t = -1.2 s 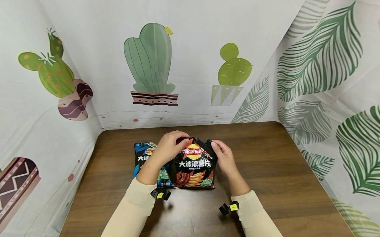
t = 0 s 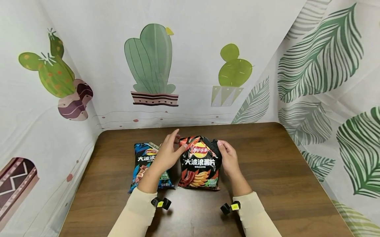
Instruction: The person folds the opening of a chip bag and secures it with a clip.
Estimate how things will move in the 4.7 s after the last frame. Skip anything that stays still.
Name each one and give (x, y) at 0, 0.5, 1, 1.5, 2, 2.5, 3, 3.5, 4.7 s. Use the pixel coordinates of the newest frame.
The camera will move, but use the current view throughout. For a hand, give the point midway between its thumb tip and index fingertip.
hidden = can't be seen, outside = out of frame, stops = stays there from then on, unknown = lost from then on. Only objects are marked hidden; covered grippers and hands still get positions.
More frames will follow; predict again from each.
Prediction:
left hand: (184, 137) (187, 146) (191, 149) (193, 151) (191, 153) (188, 153) stops
right hand: (219, 143) (221, 141) (222, 139) (223, 139) (222, 139) (219, 145) (217, 153) stops

